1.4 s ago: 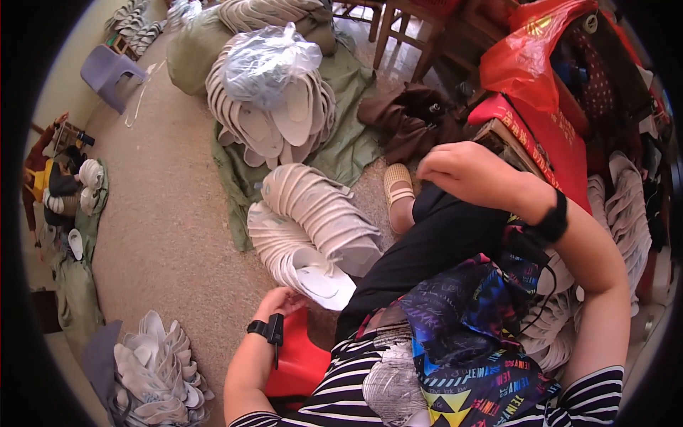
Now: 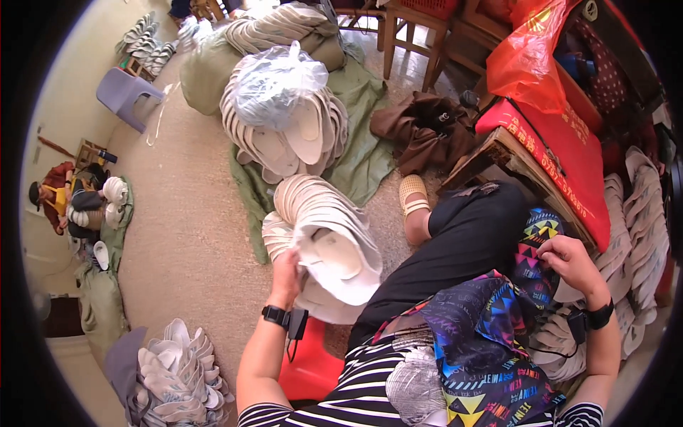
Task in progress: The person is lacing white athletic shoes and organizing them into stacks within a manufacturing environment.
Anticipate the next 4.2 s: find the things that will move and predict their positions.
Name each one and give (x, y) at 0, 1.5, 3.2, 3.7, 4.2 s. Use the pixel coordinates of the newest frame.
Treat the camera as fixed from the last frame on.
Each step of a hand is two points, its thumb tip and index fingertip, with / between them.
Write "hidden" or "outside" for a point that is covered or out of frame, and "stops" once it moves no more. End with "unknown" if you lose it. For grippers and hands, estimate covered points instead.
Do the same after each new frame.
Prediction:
stack of white shoe uppers: (326, 233) (315, 210) (337, 199) stops
stack of white shoe uppers: (304, 283) (342, 254) (351, 246) (339, 253) (331, 255)
white tie string: (304, 251) (328, 226) (345, 209) stops
white sneaker upper with blue stripes: (339, 256) (353, 206) (368, 198) (361, 205) (361, 205)
left hand: (293, 248)/(296, 254) (323, 224)/(319, 231) (315, 196)/(323, 202) (338, 244)/(337, 245) (344, 251)/(341, 247)
right hand: (547, 256)/(542, 255) (543, 236)/(537, 237) (544, 239)/(540, 237) stops

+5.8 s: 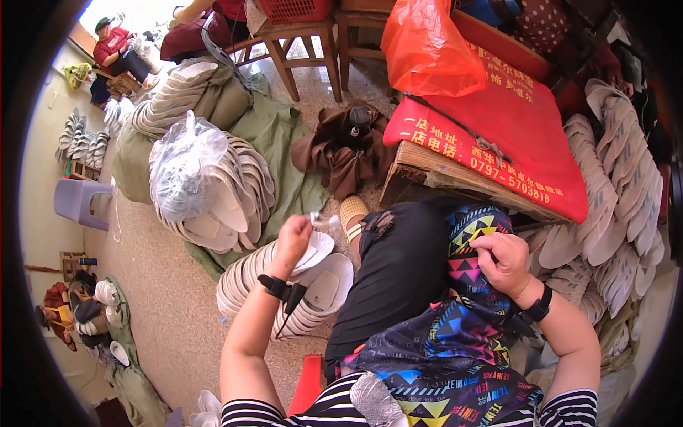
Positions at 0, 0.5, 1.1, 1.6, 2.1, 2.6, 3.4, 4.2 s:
white tie string: (320, 221) (383, 35) (594, 79) (603, 50) (610, 241) (609, 274) (593, 340) hidden
left hand: (310, 224)/(310, 223) (349, 31)/(372, 26) (498, 61)/(508, 74) (448, 12)/(464, 19) (513, 214)/(513, 204) (498, 236)/(498, 232) (457, 198)/(459, 200) (426, 217)/(425, 209)
right hand: (482, 247)/(478, 245) (461, 242)/(457, 238) (482, 270)/(461, 221) (518, 269)/(507, 269) (585, 236)/(572, 233) (621, 254)/(616, 249) (599, 342)/(599, 345) (631, 122)/(631, 120)

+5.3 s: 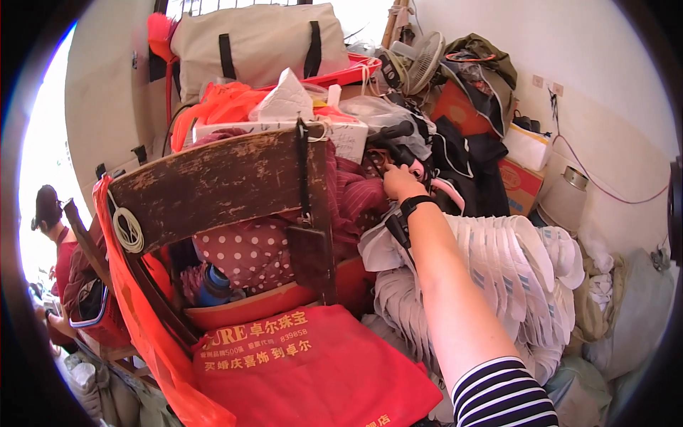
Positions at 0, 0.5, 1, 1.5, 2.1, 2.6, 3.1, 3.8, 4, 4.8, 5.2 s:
long brown strap: (381, 162) (387, 161) (379, 385) outside outside outside outside outside outside outside outside
thin dark threading needle: (281, 426) (281, 426) (281, 426) (281, 426) (281, 426) outside outside outside outside outside outside
right hand: (388, 185)/(385, 172) (398, 176)/(404, 169) outside outside outside outside outside outside outside outside outside

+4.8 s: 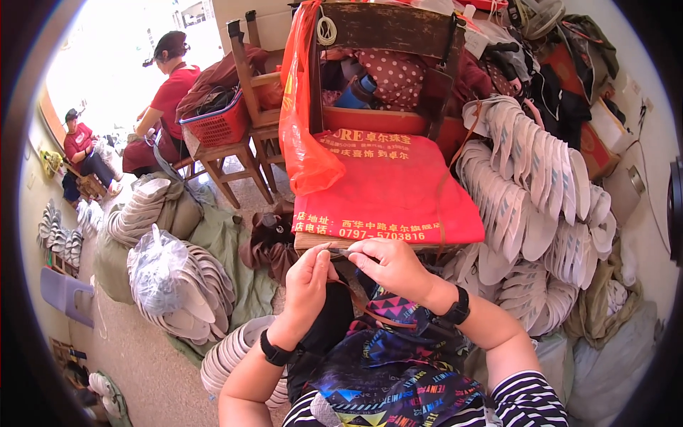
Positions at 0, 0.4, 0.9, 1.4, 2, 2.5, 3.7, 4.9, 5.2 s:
long brown strap: (379, 317) (447, 217) (458, 210) (459, 207) (458, 211) (447, 205) (450, 179) (452, 207) (452, 207)
thin dark threading needle: (341, 251) (337, 264) (343, 264) (345, 269) (396, 252) (379, 214) (379, 181) (384, 208) (384, 208)
white sneaker upper with blue stripes: hidden hidden hidden hidden hidden hidden (267, 336) (249, 309) (213, 275)
left hand: (327, 253)/(339, 253) (305, 256)/(318, 256) (299, 253)/(309, 260) (325, 268)/(336, 264) (332, 279)/(343, 281) (339, 266)/(352, 268) (246, 303)/(250, 302) (256, 333)/(256, 336) (226, 304)/(215, 308)
right hand: (356, 257)/(352, 252) (351, 271)/(350, 265) (359, 273)/(361, 269) (360, 274)/(362, 270) (369, 276)/(373, 270) (370, 242)/(364, 243) (403, 192)/(400, 196) (447, 220)/(443, 209) (397, 224)/(386, 205)

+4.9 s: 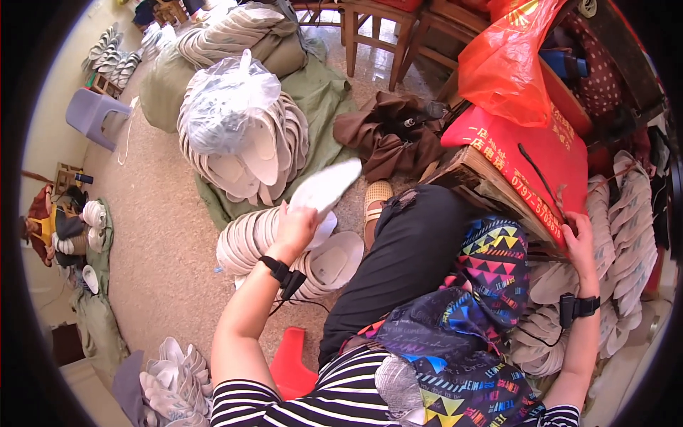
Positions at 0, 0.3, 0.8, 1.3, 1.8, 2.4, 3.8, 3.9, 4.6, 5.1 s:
white sneaker upper with blue stripes: (323, 190) (350, 135) (537, 169) (533, 258) (534, 281) (512, 276) (497, 266) (497, 266) (495, 269) (515, 276)
grey-blue shoelace: hidden hidden hidden hidden hidden hidden hidden hidden (473, 313) (507, 317)
left hand: (316, 220)/(313, 223) (341, 183)/(319, 180) (528, 206)/(564, 177) (499, 260)/(502, 247) (484, 276)/(486, 274) (523, 272)/(536, 220) (507, 229)/(506, 214) (507, 229)/(506, 214) (507, 232)/(505, 217) (518, 248)/(534, 229)
right hand: (565, 227)/(567, 215) (562, 210)/(568, 187) (514, 223)/(520, 189) (563, 275)/(560, 254) (558, 265)/(546, 255) (541, 260)/(552, 254) (514, 305)/(510, 305) (505, 309)/(502, 309) (471, 317)/(471, 316) (511, 315)/(511, 316)

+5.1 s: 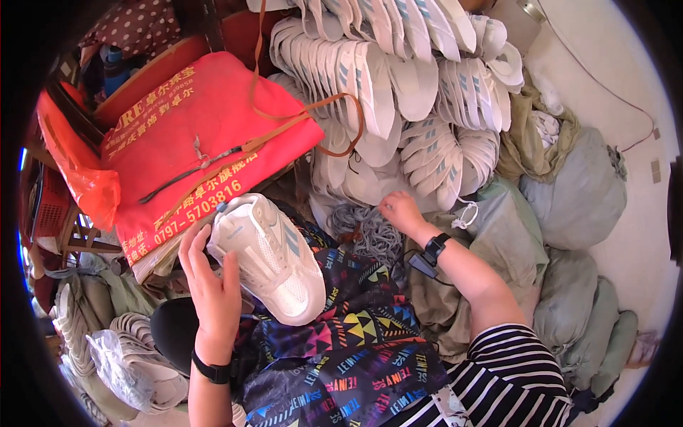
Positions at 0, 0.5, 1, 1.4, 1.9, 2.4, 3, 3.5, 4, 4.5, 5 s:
white sneaker upper with blue stripes: (269, 256) (263, 255) (263, 255) (267, 256) (271, 250) (273, 247) (276, 245) (276, 245) (276, 245) (276, 245) (276, 240)
grey-blue shoelace: (380, 211) (302, 244) (305, 281) (283, 276) (285, 265) (278, 270) (248, 276) (281, 260) (280, 265) (269, 277) (282, 266)
left hand: (227, 256)/(208, 230) (272, 282)/(288, 274) (283, 308)/(294, 310) (270, 294)/(277, 281) (266, 293)/(274, 271) (264, 284)/(271, 273) (131, 332)/(128, 334) (144, 412)/(137, 405) outside (160, 330)/(154, 304) (251, 275)/(259, 278)
right hand: (380, 207)/(383, 205) (330, 201)/(332, 199) (330, 222)/(319, 212) (293, 273)/(290, 266) (297, 259)/(297, 251) (283, 268)/(284, 259) (317, 257)/(318, 243) (413, 189)/(405, 187) (542, 157)/(543, 161) (353, 201)/(348, 196) (296, 254)/(305, 254)

